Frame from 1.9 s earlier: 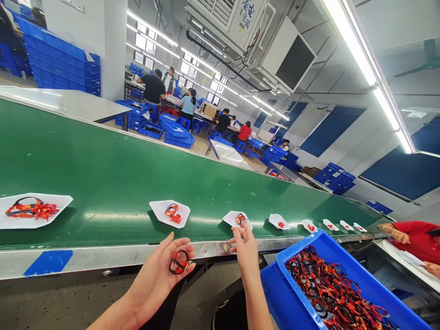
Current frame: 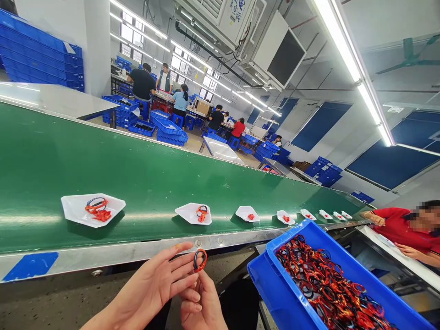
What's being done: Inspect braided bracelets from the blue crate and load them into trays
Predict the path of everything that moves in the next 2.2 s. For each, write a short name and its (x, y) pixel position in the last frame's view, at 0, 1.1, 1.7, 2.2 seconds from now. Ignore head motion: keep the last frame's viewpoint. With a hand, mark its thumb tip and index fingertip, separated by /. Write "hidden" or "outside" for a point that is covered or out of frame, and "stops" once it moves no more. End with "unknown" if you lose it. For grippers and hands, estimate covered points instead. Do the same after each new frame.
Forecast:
red and black braided bracelet: (200, 260) (230, 216) (218, 205) (218, 205)
left hand: (177, 249)/(193, 243) (192, 267)/(199, 250) (189, 271)/(201, 261) (195, 271)/(199, 261)
right hand: (197, 265)/(191, 271) (233, 222)/(228, 233) unknown

